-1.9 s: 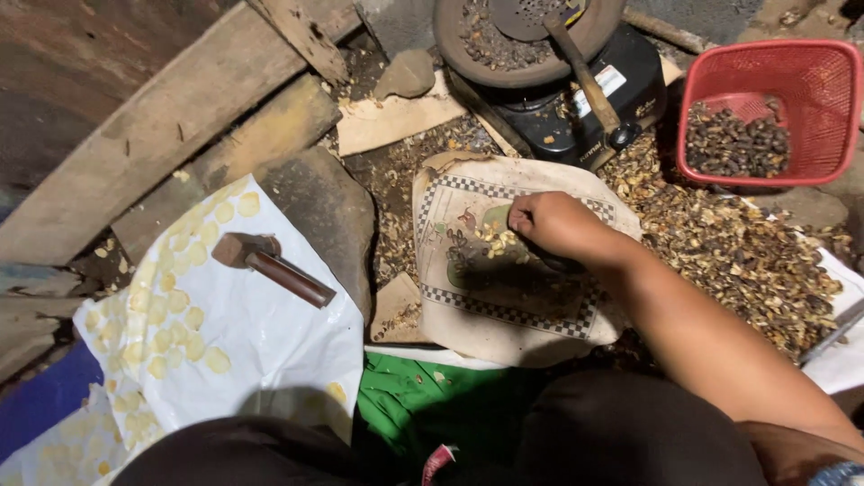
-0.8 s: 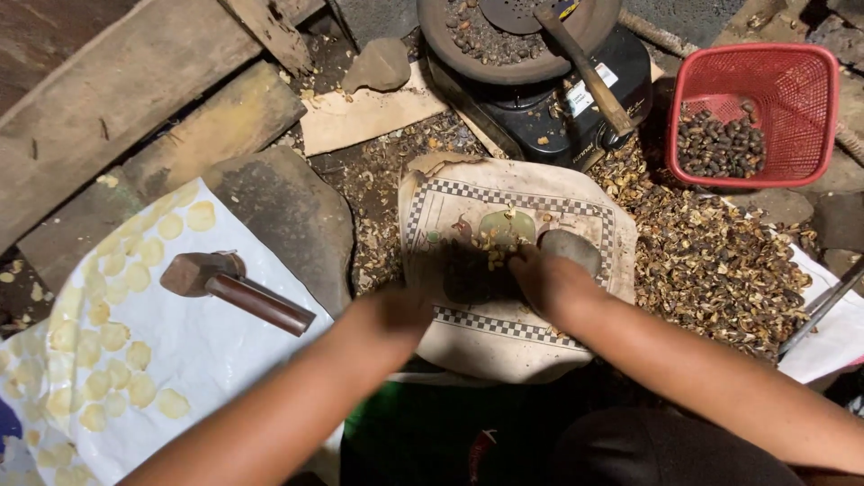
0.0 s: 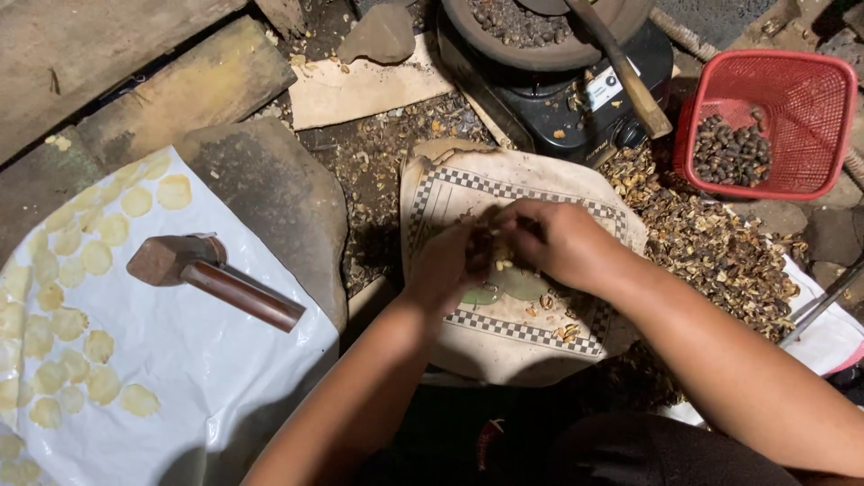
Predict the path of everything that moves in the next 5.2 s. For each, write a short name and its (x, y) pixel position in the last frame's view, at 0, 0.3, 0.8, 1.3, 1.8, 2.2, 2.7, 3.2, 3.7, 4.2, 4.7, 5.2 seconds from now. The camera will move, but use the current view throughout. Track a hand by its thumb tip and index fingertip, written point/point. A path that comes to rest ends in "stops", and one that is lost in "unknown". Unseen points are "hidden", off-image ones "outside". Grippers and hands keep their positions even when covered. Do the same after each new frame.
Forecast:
metal hammer with brown handle: (207, 277) (207, 277) (207, 277) (207, 277) (207, 277) (207, 277) (216, 240) (61, 124) (173, 192) (184, 209) (213, 203) (131, 160)
handful of pale yellow kernels: (471, 251) (455, 249) (441, 225) (458, 249) (471, 267) (71, 228) hidden hidden hidden hidden (101, 287) hidden
left hand: (481, 220)/(490, 230) (457, 220)/(463, 230) (433, 206)/(448, 208) (430, 200)/(443, 206) (470, 259)/(476, 237) (94, 180)/(130, 156) (157, 254)/(153, 246) (194, 220)/(187, 216) (169, 243)/(155, 224) (134, 242)/(110, 231) (62, 263)/outside (127, 270)/(115, 259)
right hand: (516, 248)/(510, 233) (496, 265)/(497, 259) (532, 246)/(537, 246) (523, 282)/(521, 266) (508, 261)/(506, 234) (259, 227)/(258, 211) (219, 272)/(252, 253) (75, 181)/(90, 163) (167, 218)/(210, 197) (195, 232)/(221, 209) (217, 230)/(247, 196) (145, 210)/(183, 186)

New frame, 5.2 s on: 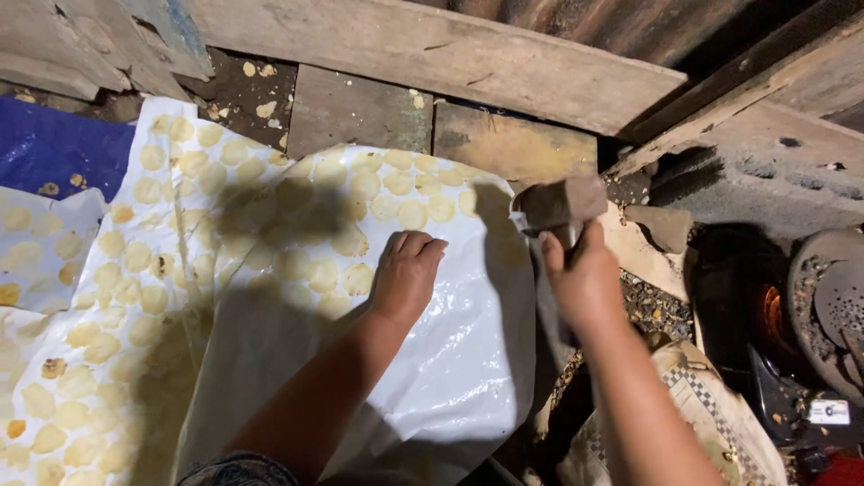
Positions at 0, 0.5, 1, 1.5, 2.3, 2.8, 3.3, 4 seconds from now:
metal hammer with brown handle: (564, 213) (615, 179) (539, 209) (492, 226) (491, 235) (501, 201) (455, 232) (452, 243)
left hand: (442, 254)/(446, 241) (460, 246)/(461, 239) (448, 243)/(453, 224) (428, 255)/(433, 246) (414, 259)/(412, 250) (428, 246)/(425, 218) (400, 282)/(400, 271) (384, 266)/(386, 226)
right hand: (536, 247)/(564, 250) (570, 214)/(588, 219) (518, 236)/(538, 242) (491, 257)/(511, 262) (484, 268)/(510, 261) (485, 232)/(510, 237) (451, 264)/(479, 256) (448, 269)/(475, 262)

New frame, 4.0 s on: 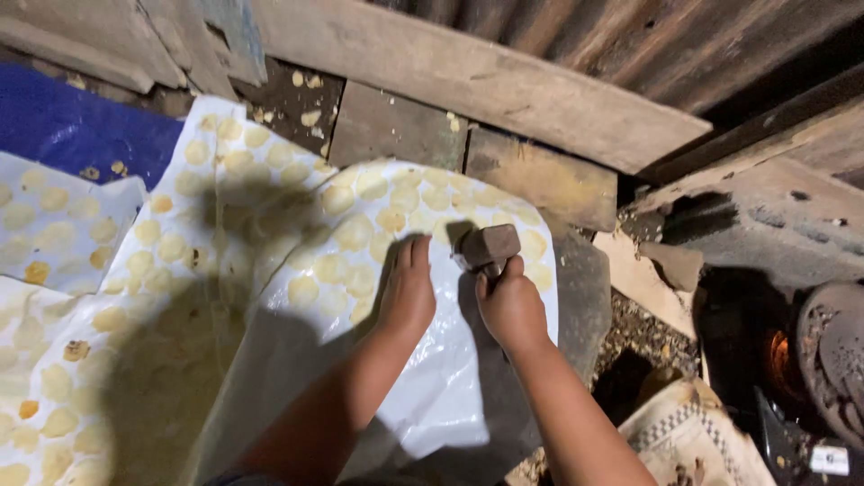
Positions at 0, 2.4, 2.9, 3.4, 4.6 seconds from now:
metal hammer with brown handle: (491, 250) (501, 272) stops
perforated spatula with wooden handle: (848, 364) outside outside outside outside
right hand: (484, 274)/(509, 271) (857, 485)/outside outside outside outside

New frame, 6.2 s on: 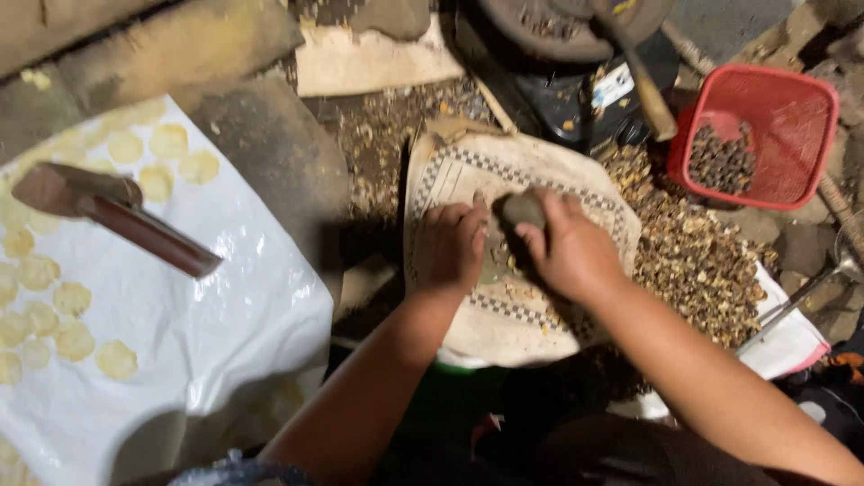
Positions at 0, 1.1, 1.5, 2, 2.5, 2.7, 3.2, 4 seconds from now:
round grey stone: (524, 213) (505, 211) (506, 188) (496, 200) (501, 217) (511, 205) (536, 206) (511, 217)
right hand: (521, 228)/(531, 190) (508, 231)/(511, 197) (505, 201)/(515, 163) (496, 214)/(508, 187) (499, 238)/(500, 197) (509, 225)/(515, 192) (535, 226)/(544, 189) (519, 237)/(509, 208)

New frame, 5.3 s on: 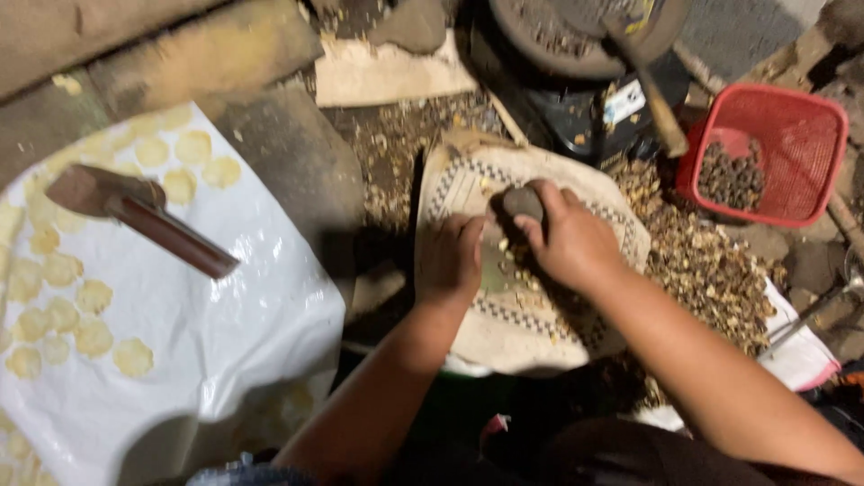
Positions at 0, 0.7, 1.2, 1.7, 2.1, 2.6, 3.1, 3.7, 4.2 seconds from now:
round grey stone: (524, 205) (538, 233) (515, 202) (515, 219) (498, 222) (516, 226) (511, 207) (505, 207) (497, 216)
left hand: (482, 239)/(483, 226) (501, 225)/(499, 213) (487, 232)/(482, 213) (489, 227)/(487, 216) (475, 226)/(481, 208) (496, 229)/(488, 218) (473, 230)/(480, 211) (482, 231)/(474, 214) (465, 228)/(463, 227)
right hand: (525, 223)/(533, 187) (540, 257)/(547, 222) (517, 220)/(525, 185) (530, 249)/(519, 208) (506, 244)/(504, 212) (524, 249)/(519, 215) (512, 224)/(519, 195) (507, 225)/(514, 183) (502, 242)/(500, 207)

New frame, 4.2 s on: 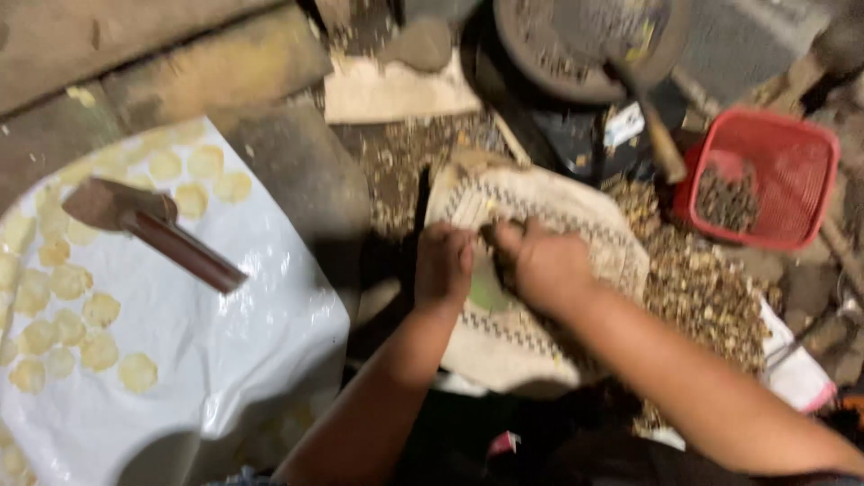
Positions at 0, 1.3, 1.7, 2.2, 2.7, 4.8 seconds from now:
round grey stone: (504, 236) (469, 238) (489, 224) (553, 211) (578, 232) (578, 232)
handful of pale yellow kernels: hidden hidden hidden (519, 274) hidden (475, 278)
left hand: (472, 248)/(470, 246) (459, 254)/(445, 220) (463, 254)/(450, 220) (468, 255)/(462, 225) (473, 244)/(471, 242) (481, 249)/(494, 259)
right hand: (509, 263)/(507, 228) (477, 261)/(472, 226) (488, 244)/(500, 213) (557, 234)/(566, 194) (500, 266)/(502, 252) (521, 285)/(520, 280)

